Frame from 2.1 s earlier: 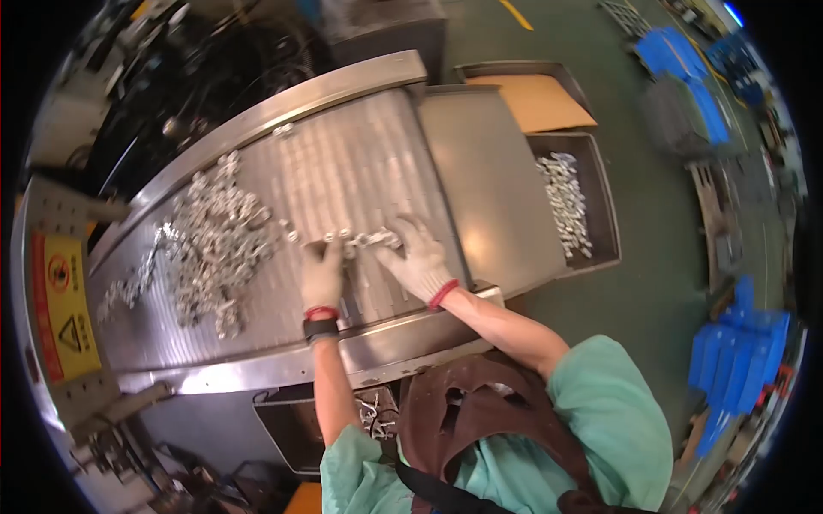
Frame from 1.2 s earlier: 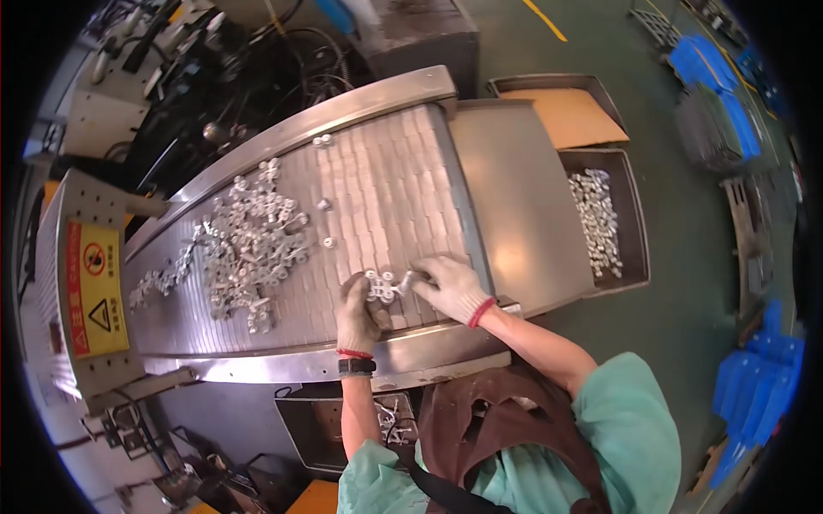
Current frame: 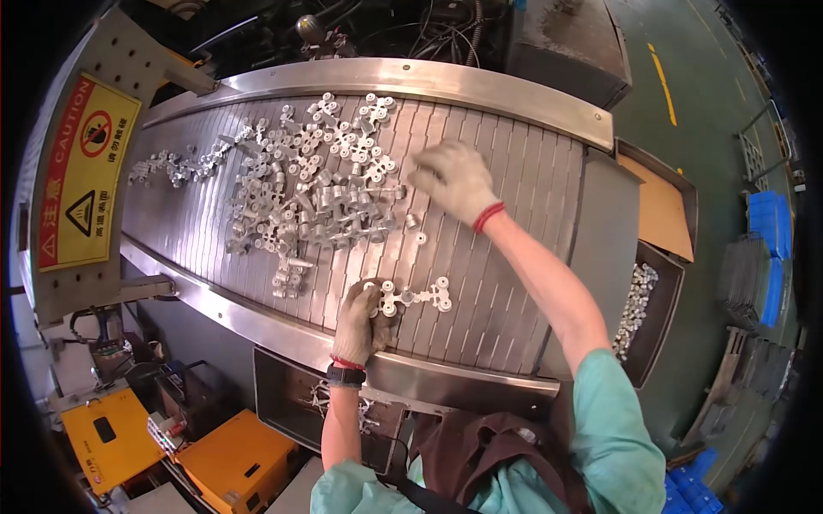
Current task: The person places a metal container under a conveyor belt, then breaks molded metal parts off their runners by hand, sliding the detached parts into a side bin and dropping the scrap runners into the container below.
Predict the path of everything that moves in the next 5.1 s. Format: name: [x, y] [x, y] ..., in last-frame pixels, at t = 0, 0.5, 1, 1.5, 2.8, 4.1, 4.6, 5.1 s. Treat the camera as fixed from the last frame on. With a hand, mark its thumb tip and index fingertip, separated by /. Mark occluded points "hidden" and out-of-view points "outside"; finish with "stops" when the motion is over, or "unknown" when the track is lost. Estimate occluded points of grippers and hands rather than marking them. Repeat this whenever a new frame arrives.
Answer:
cast metal runner with round parts: [409, 297] [409, 313] [437, 336] [462, 359] [481, 328] [476, 330] [465, 334] [351, 348]
left hand: [371, 286]/[385, 283] [374, 308]/[383, 301] [396, 339]/[404, 327] [447, 361]/[436, 334] [455, 315]/[456, 319] [478, 344]/[470, 336] [469, 330]/[478, 332] [343, 331]/[355, 333]
right hand: [413, 183]/[418, 160] [448, 270]/[448, 255] [529, 305]/[533, 291] [490, 339]/[481, 319] [509, 294]/[500, 287] [489, 313]/[484, 308] [488, 297]/[486, 288] [461, 336]/[480, 294]

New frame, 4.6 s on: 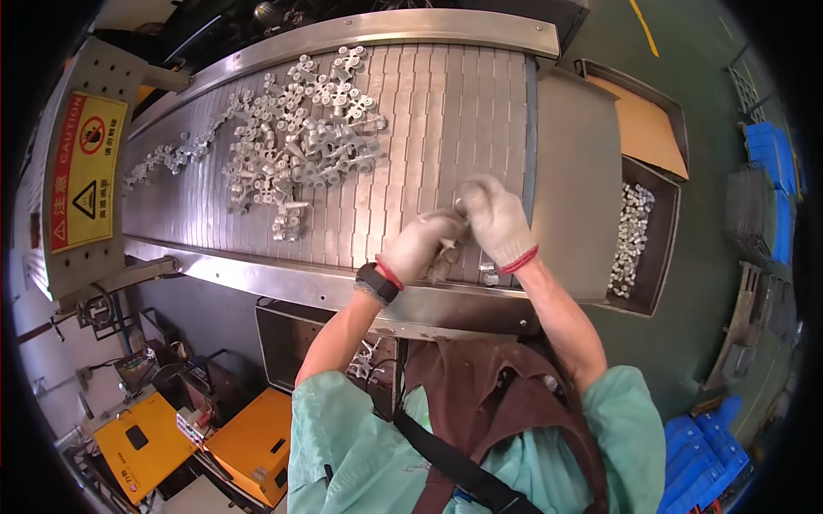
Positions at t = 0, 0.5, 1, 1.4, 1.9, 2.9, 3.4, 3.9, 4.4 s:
cast metal runner with round parts: [453, 231] [349, 269] [294, 360] hidden hidden hidden hidden hidden hidden
cast metal runner with round parts: hidden hidden hidden hidden hidden [380, 183] [410, 197] [435, 214] [421, 241]
left hand: [457, 228]/[467, 232] [340, 253]/[352, 253] [287, 358]/[296, 361] [286, 349]/[287, 349] [290, 234]/[279, 227] [371, 197]/[356, 193] [396, 214]/[384, 194] [384, 213]/[384, 204] [391, 229]/[394, 218]
right hand: [464, 185]/[466, 187] [450, 237]/[462, 194] [463, 247]/[464, 231] [467, 293]/[465, 265] [477, 266]/[482, 241] [447, 239]/[452, 215] [421, 167]/[433, 152] [472, 193]/[472, 181] [437, 222]/[434, 211]

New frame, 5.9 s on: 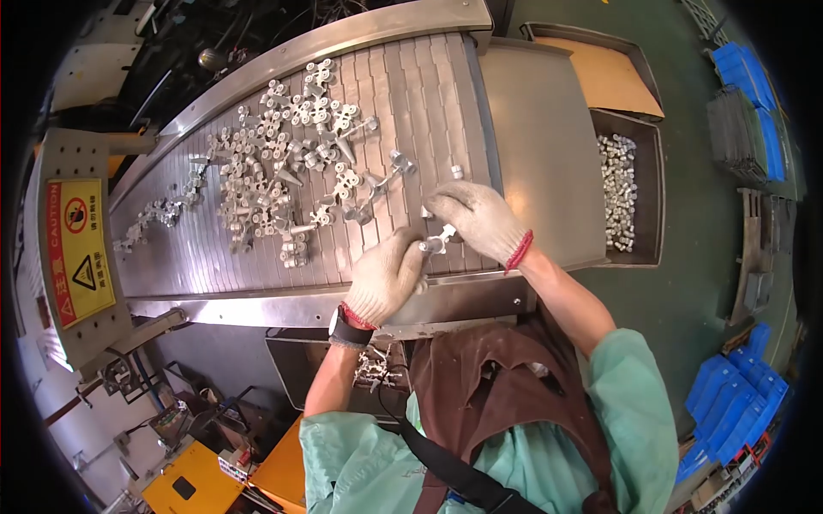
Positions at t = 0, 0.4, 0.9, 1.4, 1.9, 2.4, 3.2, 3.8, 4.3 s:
cast metal runner with round parts: [437, 242] [452, 282] [451, 252] [419, 272] [345, 314] hidden hidden hidden hidden
cast metal runner with round parts: [379, 188] [379, 188] [379, 188] [379, 188] [379, 188] [379, 188] [394, 188] [383, 253] [385, 251]
left hand: [421, 247]/[421, 238] [425, 273]/[439, 286] [379, 253]/[408, 241] [363, 252]/[377, 246] [287, 297]/[304, 292] [310, 383]/[311, 388] [359, 207]/[367, 202] [343, 234]/[357, 232] [343, 240]/[358, 237]
right hand: [434, 202]/[433, 201] [457, 228]/[444, 226] [485, 228]/[477, 216] [434, 274]/[427, 298] [409, 246]/[400, 241] [420, 197]/[433, 154] [427, 170]/[448, 151] [406, 232]/[412, 204] [413, 232]/[422, 215]

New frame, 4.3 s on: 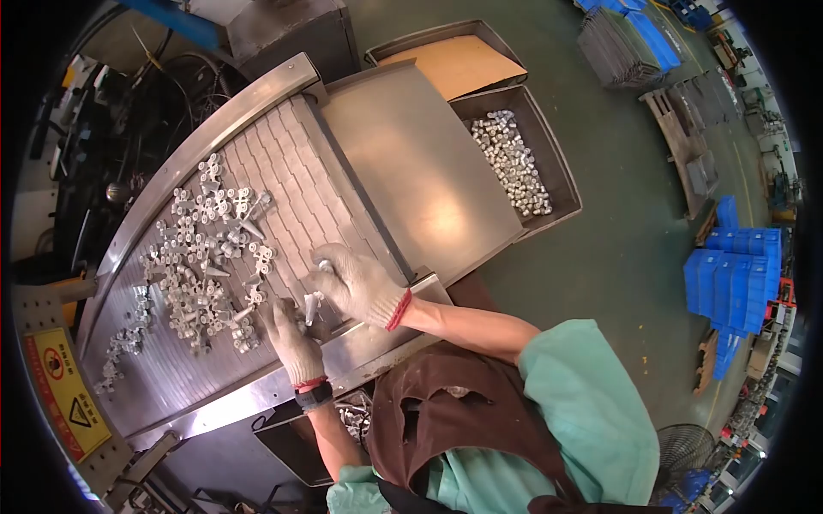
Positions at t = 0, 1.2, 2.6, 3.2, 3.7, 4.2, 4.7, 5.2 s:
cast metal runner with round parts: [312, 302] [319, 291] [296, 440] hidden hidden hidden hidden hidden
cast metal runner with round parts: [259, 274] [259, 274] [259, 274] [259, 274] [293, 263] [292, 290] [275, 304] [300, 299]
left hand: [272, 305]/[285, 299] [277, 283]/[284, 278] [271, 453]/[280, 449] [237, 349]/[222, 347] [281, 275]/[279, 276] [254, 308]/[264, 291] [223, 305]/[249, 288] [245, 305]/[258, 302]
right hand: [315, 273]/[321, 256] [312, 275]/[330, 273] [305, 208]/[308, 217] [303, 264]/[304, 265] [292, 252]/[296, 260] [281, 265]/[284, 244] [283, 278]/[287, 250] [306, 256]/[307, 277]

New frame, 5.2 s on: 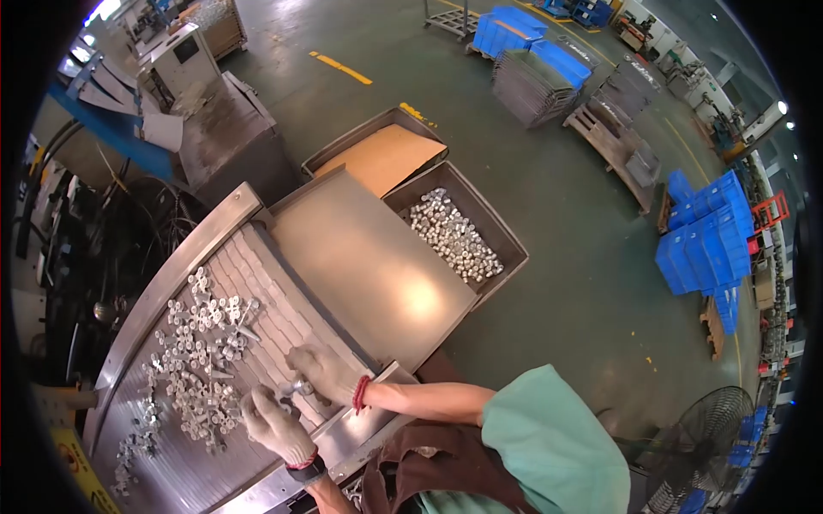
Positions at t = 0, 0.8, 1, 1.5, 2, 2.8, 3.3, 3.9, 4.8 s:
cast metal runner with round parts: [294, 387] [293, 363] [299, 348] [292, 361] [295, 373] [262, 440] hidden hidden hidden
cast metal runner with round parts: hidden hidden hidden hidden hidden hidden [192, 318] [192, 318] [182, 341]
pile of metal castings: [202, 356] [202, 356] [202, 356] [202, 356] [202, 356] [202, 356] [202, 356] [204, 386] [163, 442]
left hand: [253, 391]/[262, 389] [252, 364]/[266, 364] [271, 368]/[251, 362] [287, 379]/[257, 354] [289, 378]/[295, 376] [253, 449]/[254, 443] outside [244, 428]/[232, 424] [226, 421]/[222, 418]
right hand: [292, 350]/[296, 367] [285, 327]/[288, 326] [295, 315]/[304, 316] [285, 318]/[293, 327] [259, 349]/[265, 336] [255, 387]/[246, 351] [216, 312]/[218, 269] [196, 374]/[208, 358] [196, 347]/[191, 323]

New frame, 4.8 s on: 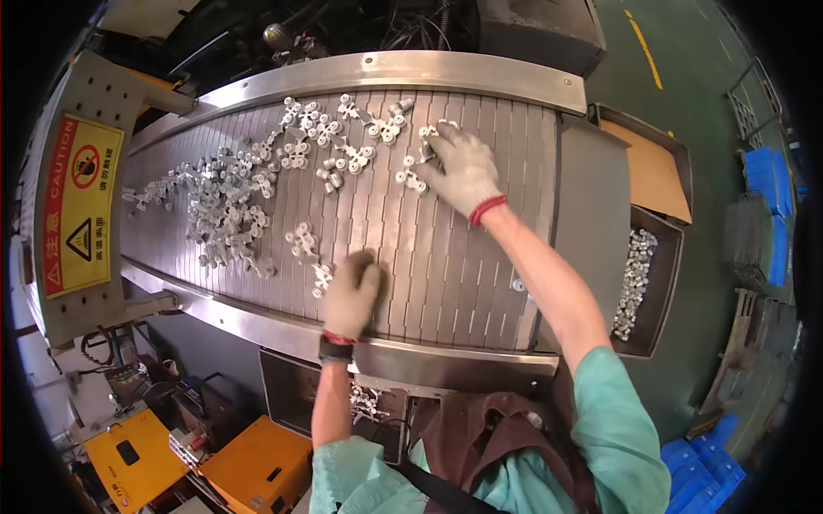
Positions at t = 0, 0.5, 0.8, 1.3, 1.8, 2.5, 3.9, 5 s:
cast metal runner with round parts: [423, 155] [454, 280] [491, 302] [534, 315] [478, 337] [470, 292] [484, 289] [413, 354]
left hand: [373, 266]/[363, 254] [441, 303]/[421, 271] [464, 313]/[455, 288] [508, 308]/[495, 277] [439, 289]/[444, 296] [433, 262]/[430, 257] [408, 263]/[413, 256] [366, 314]/[373, 304]
right hand: [419, 168]/[432, 139] [455, 293]/[467, 255] [535, 267]/[552, 248] [565, 281]/[549, 278] [489, 315]/[493, 285] [481, 263]/[483, 254] [510, 266]/[495, 280] [455, 327]/[442, 305]

